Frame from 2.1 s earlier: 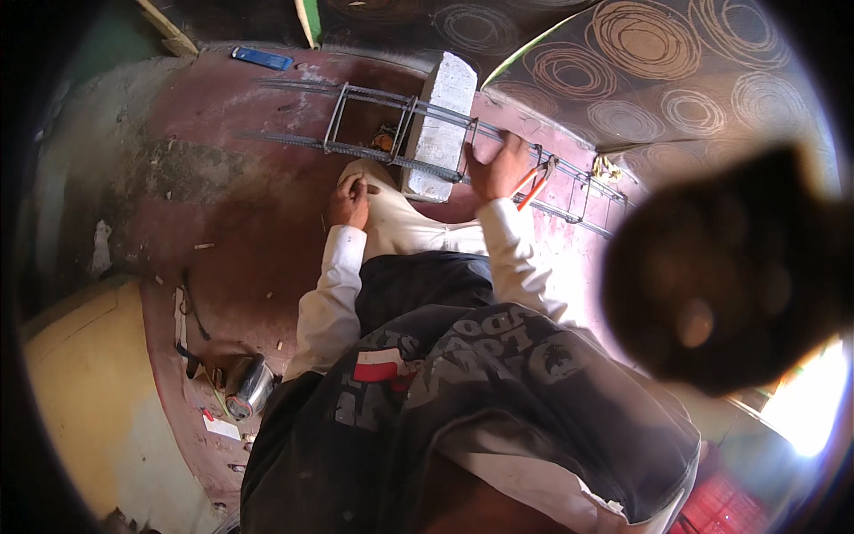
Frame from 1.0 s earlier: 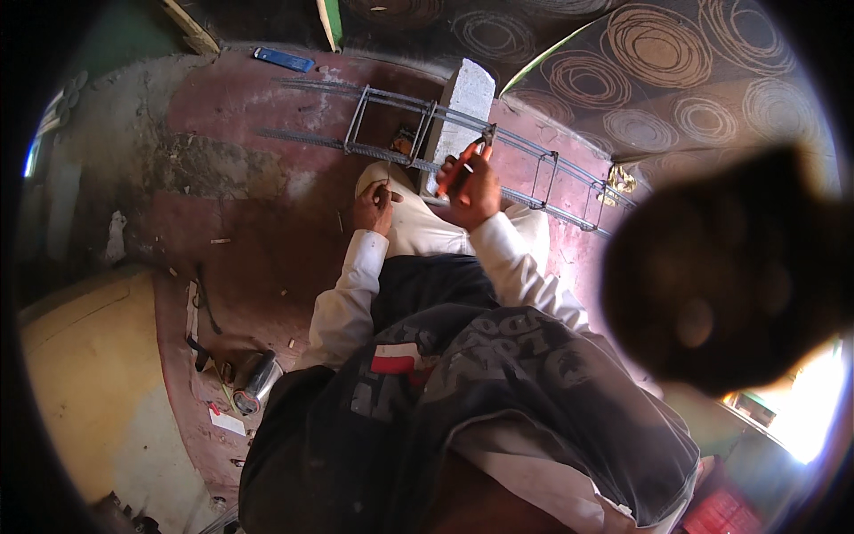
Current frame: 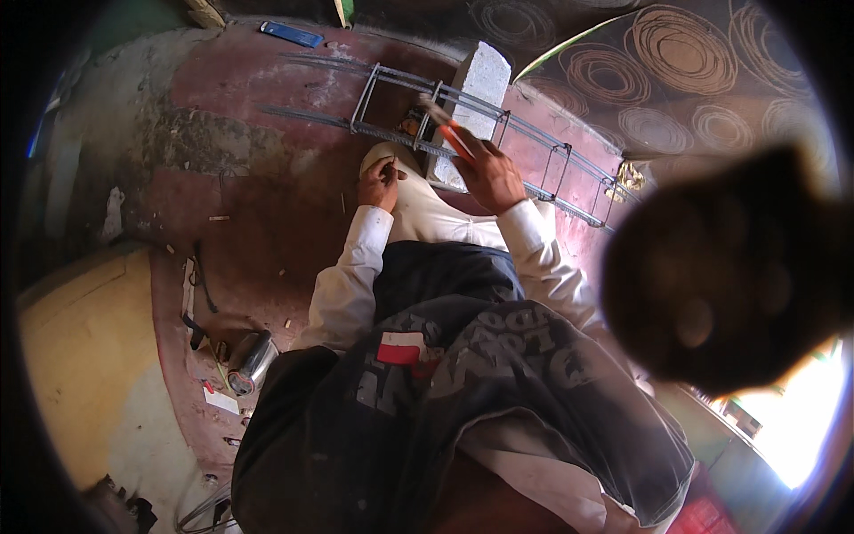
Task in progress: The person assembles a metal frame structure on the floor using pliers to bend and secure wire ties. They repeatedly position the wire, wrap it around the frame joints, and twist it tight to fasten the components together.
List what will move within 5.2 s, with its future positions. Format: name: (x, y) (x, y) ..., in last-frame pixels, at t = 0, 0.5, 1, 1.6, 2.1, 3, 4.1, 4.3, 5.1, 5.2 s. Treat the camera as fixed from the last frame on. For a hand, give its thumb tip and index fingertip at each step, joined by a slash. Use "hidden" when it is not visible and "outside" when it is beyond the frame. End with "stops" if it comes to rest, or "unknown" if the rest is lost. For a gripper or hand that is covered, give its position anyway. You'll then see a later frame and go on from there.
orange-handled pliers: (451, 132) (438, 135) (508, 134) (511, 144) stops
thin tie wire: (394, 160) (400, 159) (404, 155) (408, 149) (398, 144) (397, 143) (370, 139) stops
left hand: (397, 164)/(397, 160) (403, 168)/(404, 164) (410, 157)/(410, 151) (416, 150)/(413, 144) (410, 150)/(410, 145) (422, 149)/(412, 145) stops
right hand: (459, 162)/(462, 124) (463, 150)/(456, 129) (505, 161)/(519, 131) (416, 117)/(427, 106) (428, 130)/(434, 131) (438, 147)/(433, 146) (436, 145)/(428, 142) (428, 141)/(427, 134) stops

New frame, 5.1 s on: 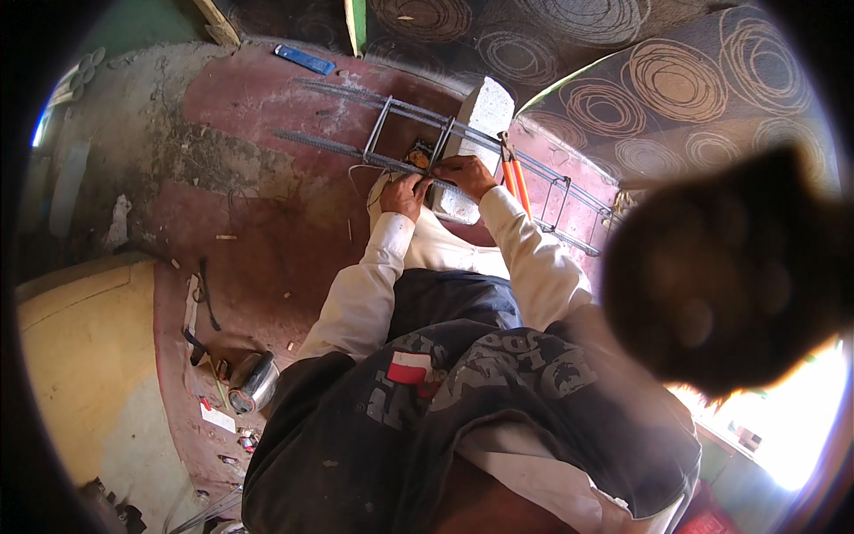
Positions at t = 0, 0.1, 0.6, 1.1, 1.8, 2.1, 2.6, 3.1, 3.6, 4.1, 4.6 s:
orange-handled pliers: (512, 174) (512, 174) (512, 174) (512, 174) (512, 174) (512, 174) (523, 180) (519, 234) (454, 261) (439, 259) (437, 263)
thin tie wire: (378, 167) (379, 168) (378, 165) (440, 181) (426, 185) (412, 192) (384, 183) (382, 175) (386, 170) (393, 168) (394, 170)
left hand: (433, 180)/(419, 182) (434, 180)/(420, 182) (426, 181)/(420, 181) (436, 170)/(437, 149) (443, 209)/(435, 186) (435, 196)/(433, 194) (423, 195)/(417, 191) (416, 192)/(415, 189) (411, 192)/(416, 187) (417, 197)/(422, 193) (417, 197)/(422, 193)
right hand: (438, 173)/(437, 167) (439, 172)/(439, 166) (436, 185)/(435, 177) (435, 210)/(435, 192) (435, 181)/(434, 172) (435, 180)/(433, 170) (494, 207)/(515, 186) (492, 230)/(496, 231) (433, 247)/(436, 241) (430, 243)/(433, 237) (428, 232)/(428, 237)

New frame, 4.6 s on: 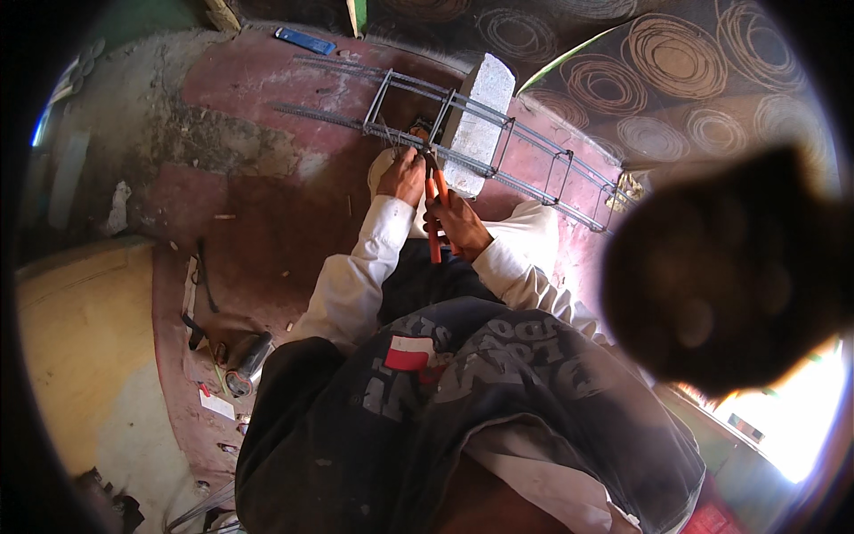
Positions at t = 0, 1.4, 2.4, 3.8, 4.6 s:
orange-handled pliers: (436, 200) (477, 173) (481, 161) (467, 181) (493, 187)
thin tie wire: (395, 142) (419, 210) (447, 159) (434, 164) (450, 152)
left hand: (418, 168)/(423, 165) (480, 165)/(477, 172) (472, 144)/(475, 149) (447, 175)/(440, 168) (456, 157)/(454, 154)
right hand: (429, 201)/(429, 207) (477, 197)/(498, 193) (501, 184)/(508, 173) (467, 205)/(483, 217) (500, 216)/(506, 193)

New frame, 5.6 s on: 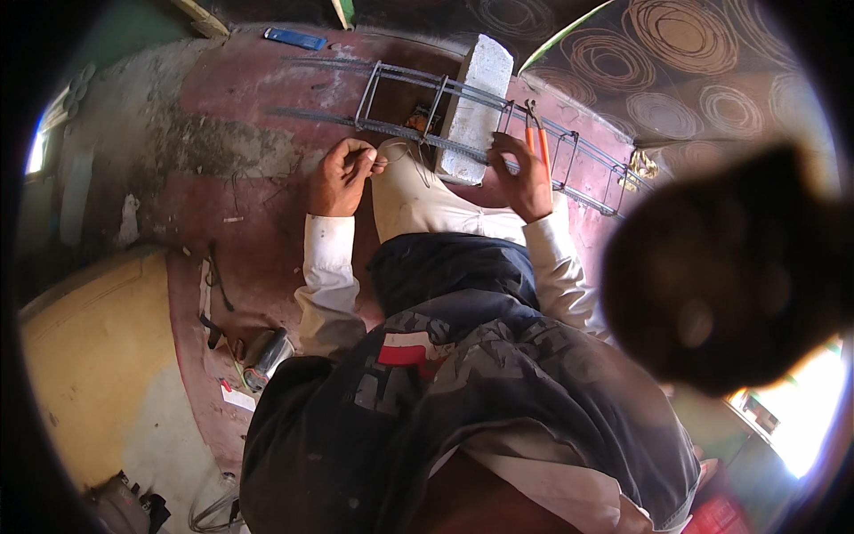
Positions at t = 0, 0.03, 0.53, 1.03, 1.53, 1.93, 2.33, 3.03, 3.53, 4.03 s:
thin tie wire: (408, 156) (411, 154) (414, 159) (422, 157) (408, 159) (339, 148) (348, 142) (353, 129) stops
left hand: (372, 151)/(375, 153) (376, 150)/(379, 152) (372, 132)/(379, 132) (420, 142)/(424, 145) (403, 172)/(406, 175) (342, 152)/(350, 157) (346, 149)/(353, 148) (358, 125)/(360, 126) stops
right hand: (491, 157)/(499, 137) (480, 156)/(486, 135) (432, 178)/(434, 172) (442, 155)/(437, 145) (428, 153)/(419, 148) (356, 116)/(379, 125) (355, 121)/(383, 128) (362, 94)/(358, 84) (360, 99)/(359, 96) (364, 98)/(365, 93)

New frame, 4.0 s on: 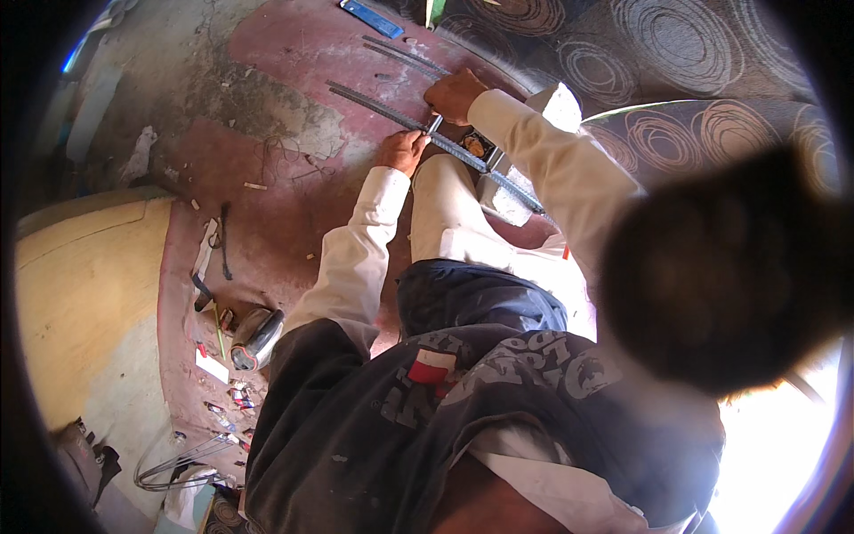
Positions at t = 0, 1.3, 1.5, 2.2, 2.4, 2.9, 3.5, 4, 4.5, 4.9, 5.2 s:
thin tie wire: (419, 138) (419, 138) (420, 132) (373, 137) (374, 135) (424, 136) (394, 100) (432, 124) (425, 145) (426, 145) (431, 133)
left hand: (425, 137)/(419, 140) (420, 139)/(416, 133) (426, 137)/(417, 130) (428, 138)/(417, 141) (429, 137)/(417, 141) (423, 137)/(411, 139) (420, 123)/(424, 112) (427, 129)/(419, 128) (428, 162)/(423, 149) (426, 159)/(426, 158) (428, 119)/(427, 124)
right hand: (437, 111)/(438, 105) (442, 149)/(437, 143) (437, 152)/(437, 140) (444, 141)/(439, 139) (440, 135)/(438, 133) (444, 145)/(437, 132) (436, 146)/(435, 140) (434, 133)/(432, 127) stops

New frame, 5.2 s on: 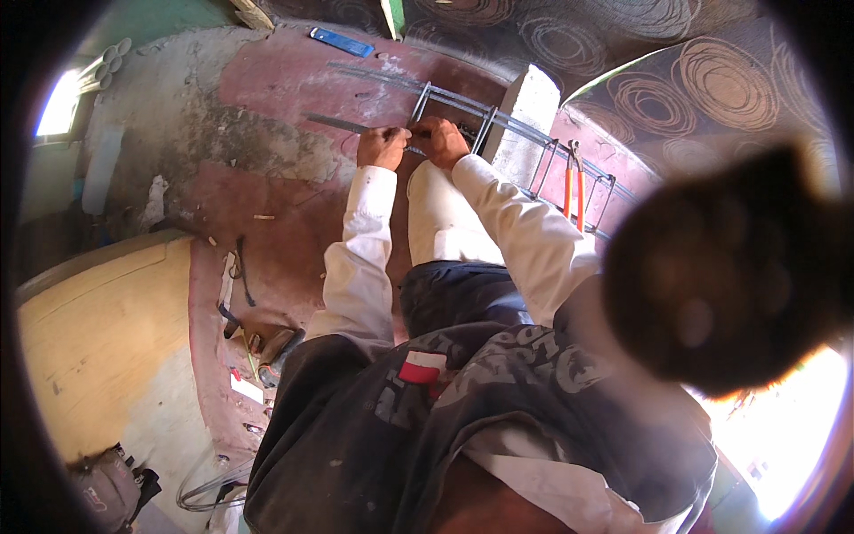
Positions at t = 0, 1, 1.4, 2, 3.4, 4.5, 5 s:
orange-handled pliers: (574, 186) (574, 186) (574, 186) (574, 186) (421, 204) (426, 198) (413, 194)
thin tie wire: (410, 140) (409, 149) (408, 146) (403, 149) (395, 152) (394, 147) (393, 158)
left hand: (403, 127)/(405, 132) (398, 146)/(405, 145) (399, 148)/(406, 145) (413, 143)/(398, 141) (395, 166)/(395, 164) (386, 162)/(391, 159) (388, 170)/(387, 151)
right hand: (412, 139)/(412, 131) (412, 137)/(418, 137) (414, 131)/(415, 124) (485, 156)/(497, 135) (417, 214)/(419, 198) (423, 198)/(422, 193) (406, 184)/(404, 186)

